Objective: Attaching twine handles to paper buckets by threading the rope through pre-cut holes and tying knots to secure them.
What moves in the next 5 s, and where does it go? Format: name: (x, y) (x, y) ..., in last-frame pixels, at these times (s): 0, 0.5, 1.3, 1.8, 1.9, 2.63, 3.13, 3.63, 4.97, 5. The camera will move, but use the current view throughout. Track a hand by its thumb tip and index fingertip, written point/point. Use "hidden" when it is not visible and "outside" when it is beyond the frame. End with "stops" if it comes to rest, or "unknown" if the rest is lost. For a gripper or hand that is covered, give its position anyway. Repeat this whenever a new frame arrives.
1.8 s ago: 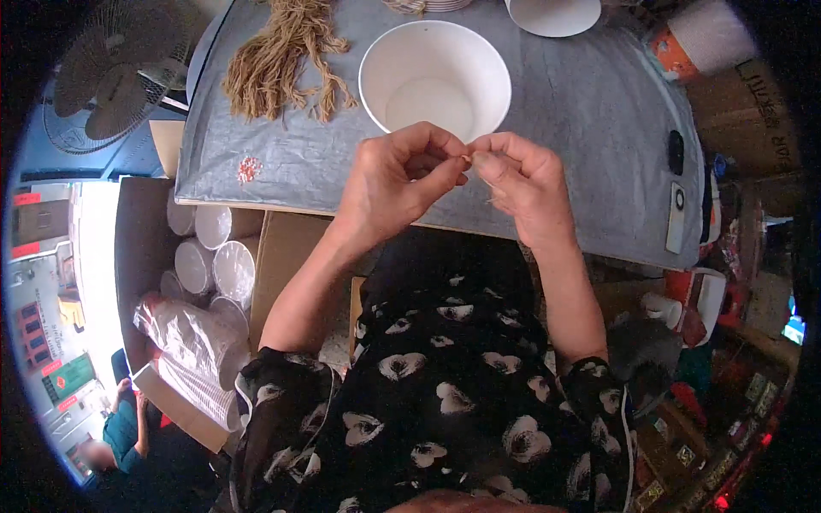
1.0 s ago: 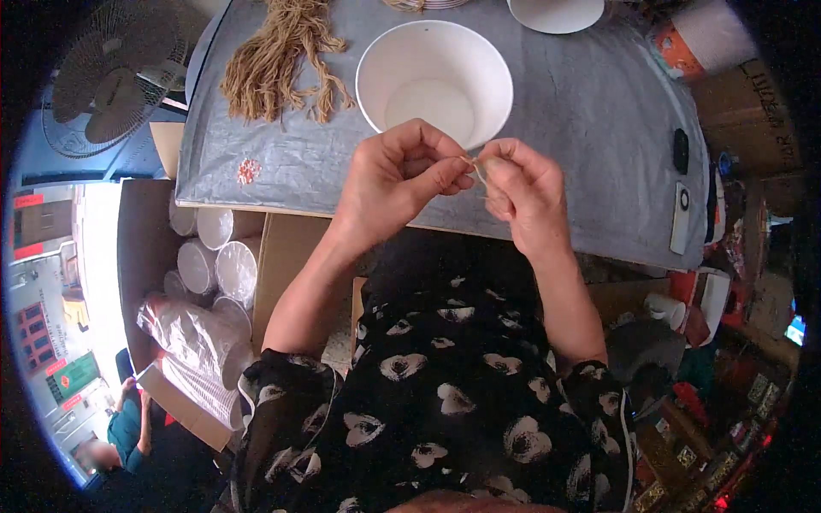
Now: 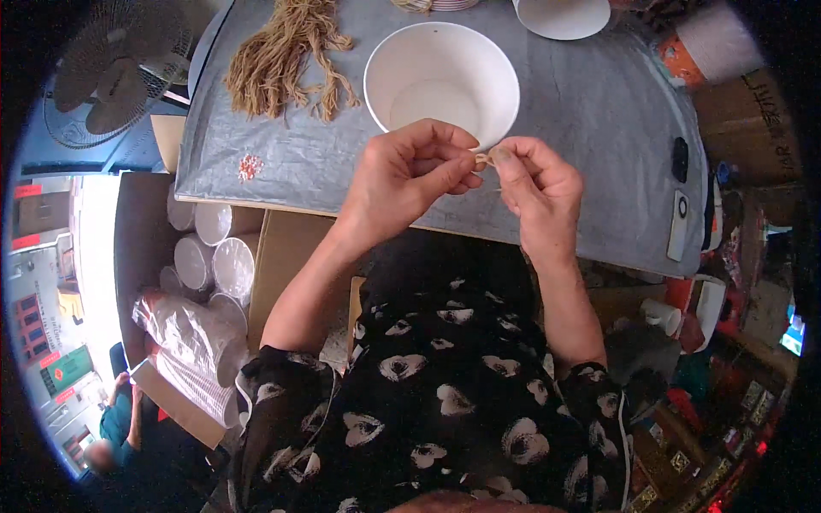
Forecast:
white paper bucket: (441, 86) (441, 86) (446, 92) (429, 71) (428, 75) (430, 78) (430, 78) (430, 78) (440, 101) (441, 103)
single strand of jute twine: (485, 160) (499, 155) (538, 194) (573, 144) (560, 153) (553, 163) (459, 183) (549, 143) (502, 71) (500, 69)
left hand: (467, 161)/(469, 147) (481, 171)/(480, 150) (455, 169)/(457, 152) (490, 160)/(498, 129) (530, 196)/(536, 166) (417, 182)/(413, 181) (449, 191)/(447, 181) (373, 145)/(369, 123) (407, 164)/(404, 145) (412, 168)/(413, 152)
right hand: (500, 153)/(492, 154) (518, 147)/(510, 148) (564, 205)/(558, 206) (601, 181)/(590, 143) (592, 185)/(579, 148) (575, 164)/(568, 141) (465, 192)/(458, 182) (562, 125)/(559, 126) (484, 108)/(488, 106) (482, 105)/(485, 104)

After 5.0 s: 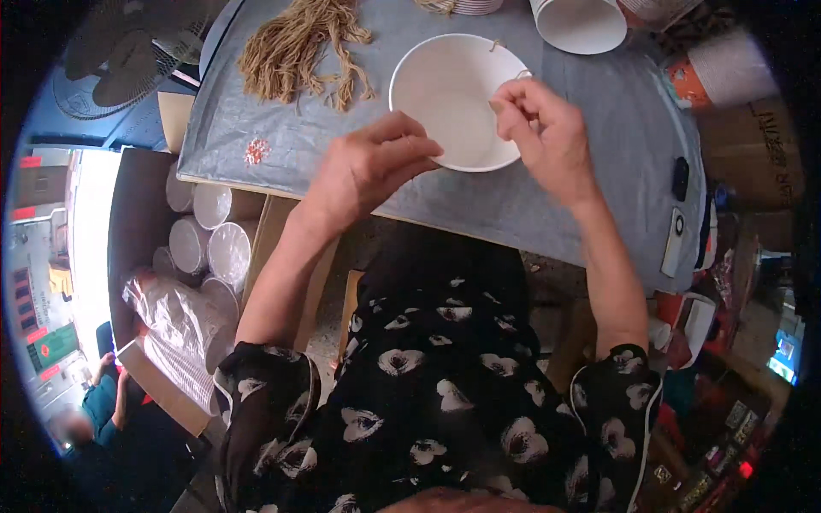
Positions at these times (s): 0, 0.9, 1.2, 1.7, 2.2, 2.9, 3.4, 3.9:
white paper bucket: (459, 103) (456, 151) (440, 149) (445, 151) (445, 152) (444, 151) (439, 136) (435, 93)
single strand of jute twine: (520, 76) (480, 175) (431, 176) (443, 172) (443, 172) (449, 171) (441, 160) (428, 101)
left hand: (425, 163)/(428, 148) (418, 241)/(436, 220) (416, 240)/(429, 222) (420, 242)/(432, 224) (418, 240)/(432, 224) (418, 241)/(434, 222) (419, 227)/(443, 208) (447, 160)/(455, 144)
right hand: (499, 108)/(502, 108) (481, 204)/(487, 207) (462, 203)/(467, 206) (464, 210)/(468, 212) (467, 211)/(474, 214) (467, 212)/(470, 214) (459, 200)/(463, 188) (468, 171)/(478, 161)

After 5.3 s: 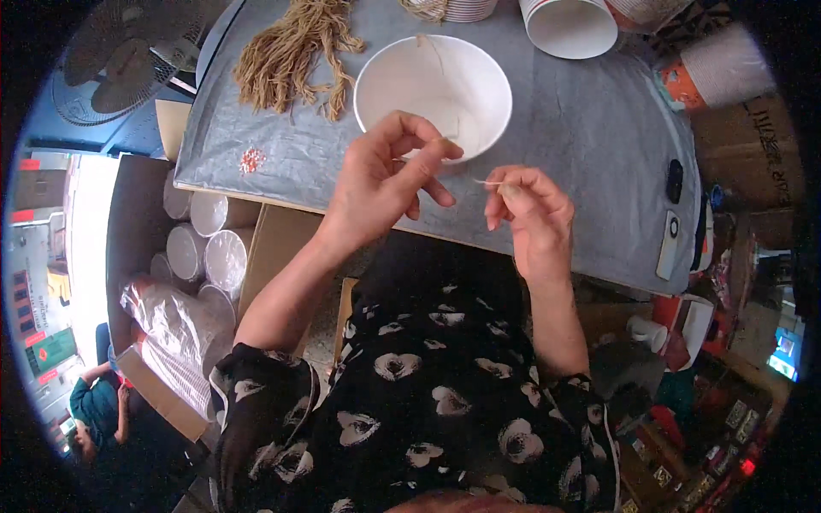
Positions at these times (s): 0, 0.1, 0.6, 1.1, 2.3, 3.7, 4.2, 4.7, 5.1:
white paper bucket: (434, 99) (436, 102) (439, 90) (443, 95) (450, 110) (458, 122) stops
single strand of jute twine: (449, 139) (443, 130) (441, 129) (472, 180) (486, 162) (471, 142) (462, 145) (453, 146) (449, 139)
left hand: (443, 149)/(439, 147) (442, 144)/(438, 139) (444, 142)/(442, 138) (464, 180)/(462, 176) (478, 163)/(485, 175) (458, 165)/(460, 158) (453, 166)/(449, 153) (444, 163)/(439, 152) (442, 151)/(439, 145)
right hand: (512, 186)/(500, 186) (513, 188)/(500, 187) (497, 194)/(487, 190) (512, 188)/(495, 190) (495, 163)/(490, 159) (483, 131)/(473, 133) (468, 142)/(468, 154) (467, 151)/(463, 151) (475, 166)/(471, 141)

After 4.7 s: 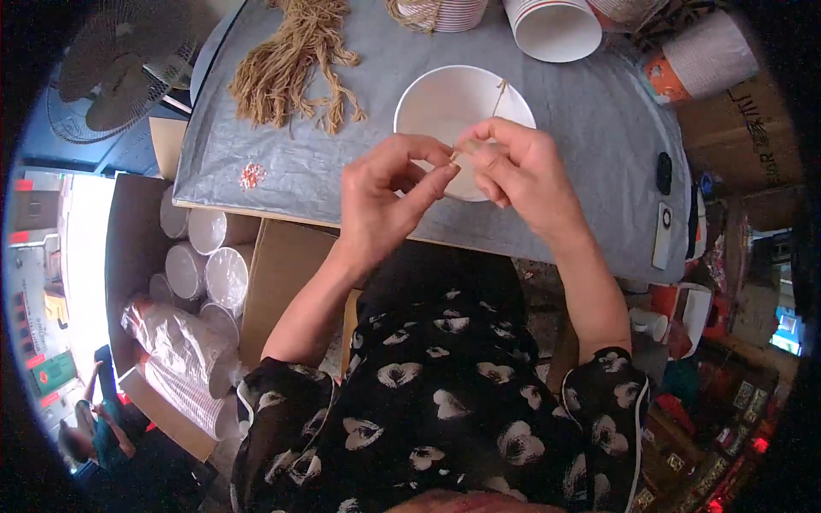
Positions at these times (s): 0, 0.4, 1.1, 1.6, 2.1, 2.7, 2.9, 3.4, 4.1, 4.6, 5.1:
single strand of jute twine: (455, 153) (452, 146) (458, 156) (463, 156) (470, 160) (473, 165) (472, 167) (475, 168) (470, 164) (471, 161) (475, 158)
left hand: (448, 169)/(442, 159) (446, 158)/(442, 152) (447, 167)/(449, 159) (452, 165)/(454, 160) (458, 173)/(461, 171) (459, 175)/(458, 170) (461, 175)/(459, 172) (460, 170)/(459, 167) (460, 170)/(460, 164) (462, 161)/(463, 164) (467, 171)/(470, 157)
right hand: (470, 157)/(465, 157) (478, 171)/(474, 147) (469, 171)/(471, 163) (469, 171)/(470, 165) (478, 165)/(475, 166) (476, 172)/(473, 168) (476, 174)/(476, 173) (490, 164)/(484, 166) (483, 158)/(478, 161) (484, 152)/(480, 158) (485, 146)/(480, 151)

